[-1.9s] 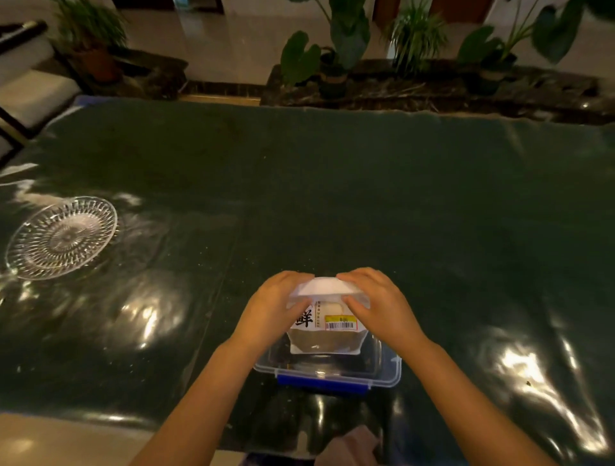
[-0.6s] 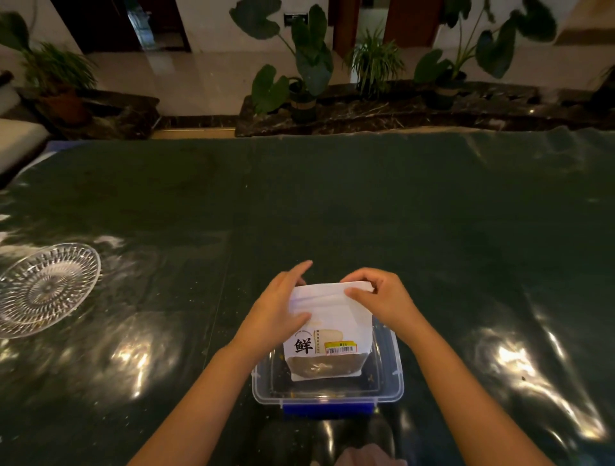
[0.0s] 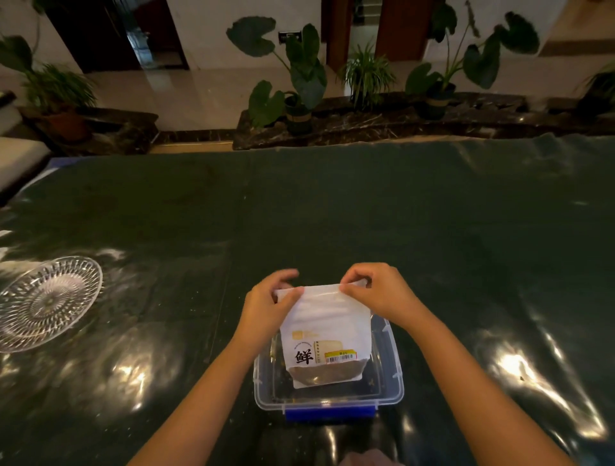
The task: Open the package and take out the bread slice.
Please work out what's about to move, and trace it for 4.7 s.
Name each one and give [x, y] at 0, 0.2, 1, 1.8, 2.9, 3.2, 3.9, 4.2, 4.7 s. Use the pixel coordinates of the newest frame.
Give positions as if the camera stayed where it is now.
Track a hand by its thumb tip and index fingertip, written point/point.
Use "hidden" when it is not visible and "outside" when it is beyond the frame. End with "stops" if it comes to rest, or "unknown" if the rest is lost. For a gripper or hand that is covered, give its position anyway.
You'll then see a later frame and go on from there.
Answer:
white paper bread bag: [325, 334] [332, 333] [329, 319] [331, 330] [336, 341] [339, 346] [337, 350] [340, 342] [326, 329]
square bread slice: hidden hidden [314, 347] [314, 347] [314, 347] [314, 347] [306, 357] [303, 352] [340, 333]
left hand: [305, 289]/[302, 269] [322, 327]/[327, 283] [317, 401]/[320, 383] [326, 296]/[290, 310] [285, 332]/[285, 341] [288, 337]/[288, 345] [291, 345]/[290, 352] [293, 337]/[292, 342] [334, 331]/[296, 245]
right hand: [340, 286]/[339, 287] [340, 282]/[337, 284] [342, 258]/[341, 260] [352, 349]/[352, 325] [328, 341]/[328, 334] [341, 343]/[336, 337] [330, 345]/[325, 344] [329, 334]/[322, 332] [364, 283]/[352, 278]

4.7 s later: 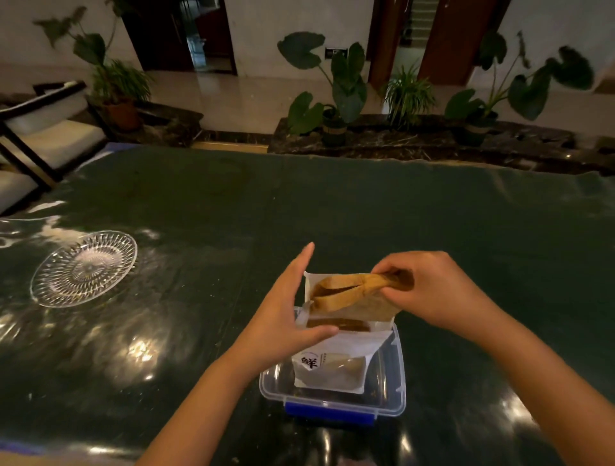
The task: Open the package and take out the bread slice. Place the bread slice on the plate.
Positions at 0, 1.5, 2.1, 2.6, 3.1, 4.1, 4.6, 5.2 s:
square bread slice: [356, 302] outside outside outside [49, 226] [84, 228] [75, 235] [87, 250]
square bread slice: [341, 283] hidden hidden hidden [99, 224] [121, 225] [116, 231] [116, 231]
left hand: [344, 328]/[320, 242] outside outside [20, 268]/[24, 253] [70, 240]/[71, 225] [88, 240]/[91, 228] [77, 249]/[80, 236] [84, 249]/[89, 239]
right hand: [379, 287]/[368, 280] [58, 355]/[63, 330] [45, 301]/[51, 284] [70, 263]/[73, 247] [103, 240]/[111, 229] [120, 239]/[128, 236] [105, 243]/[105, 237] [116, 250]/[119, 246]

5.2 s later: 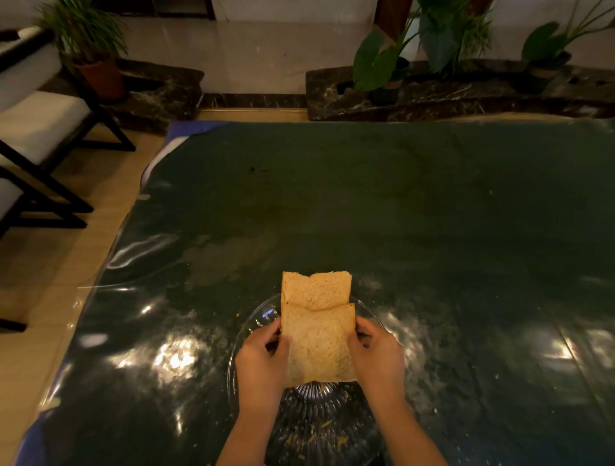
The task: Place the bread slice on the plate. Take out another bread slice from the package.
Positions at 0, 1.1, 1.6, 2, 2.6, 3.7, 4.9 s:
square bread slice: [318, 344] [333, 350] stops
left hand: [286, 334]/[284, 312] [383, 420]/[373, 389] unknown
right hand: [348, 328]/[344, 316] [464, 414]/[467, 379] unknown

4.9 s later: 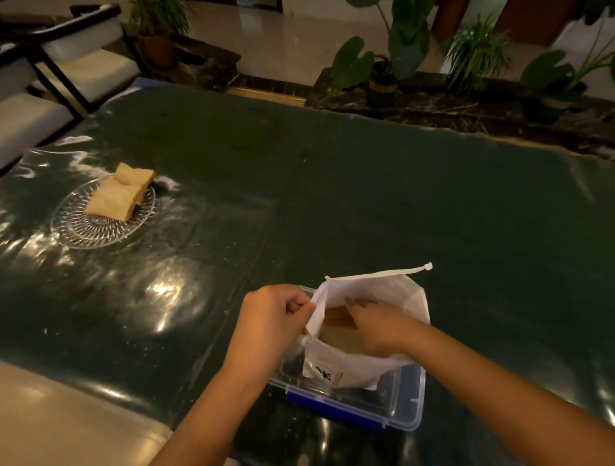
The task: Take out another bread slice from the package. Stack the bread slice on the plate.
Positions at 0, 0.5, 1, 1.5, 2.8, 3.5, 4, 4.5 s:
bread slice with a torn edge: [341, 331] [341, 331] [341, 327] [338, 327] [418, 257] [306, 267] outside outside
square bread slice: hidden hidden hidden hidden [444, 204] [329, 193] [39, 217] [24, 199]
left hand: [315, 306]/[320, 312] [311, 305]/[316, 314] [316, 306]/[321, 312] [314, 301]/[317, 312] [393, 238]/[404, 217] [268, 264]/[251, 194] outside outside

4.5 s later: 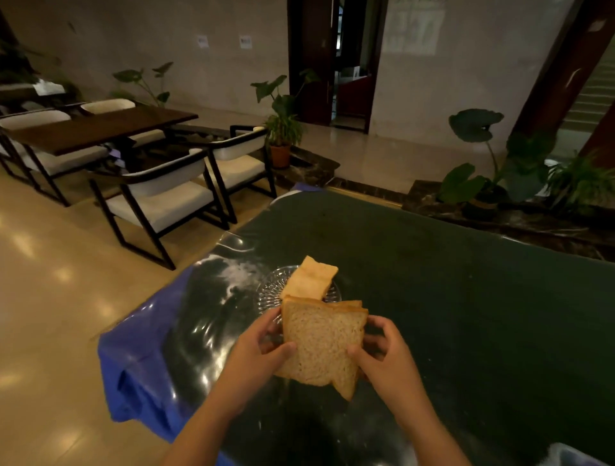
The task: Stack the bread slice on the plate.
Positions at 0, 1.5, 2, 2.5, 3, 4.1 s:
bread slice with a torn edge: [321, 347] [281, 267] [275, 256] [270, 274] [274, 277] [273, 282]
square bread slice: [344, 305] [317, 294] [309, 285] [303, 292] stops
left hand: [294, 342]/[288, 302] [285, 294]/[289, 277] [282, 286]/[285, 274] [272, 302]/[278, 291] [275, 300]/[282, 291] [273, 305]/[280, 298]
right hand: [343, 342]/[356, 318] [310, 303]/[317, 296] [309, 292]/[315, 284] [303, 308]/[309, 302] [306, 311]/[311, 305] [302, 315]/[313, 309]

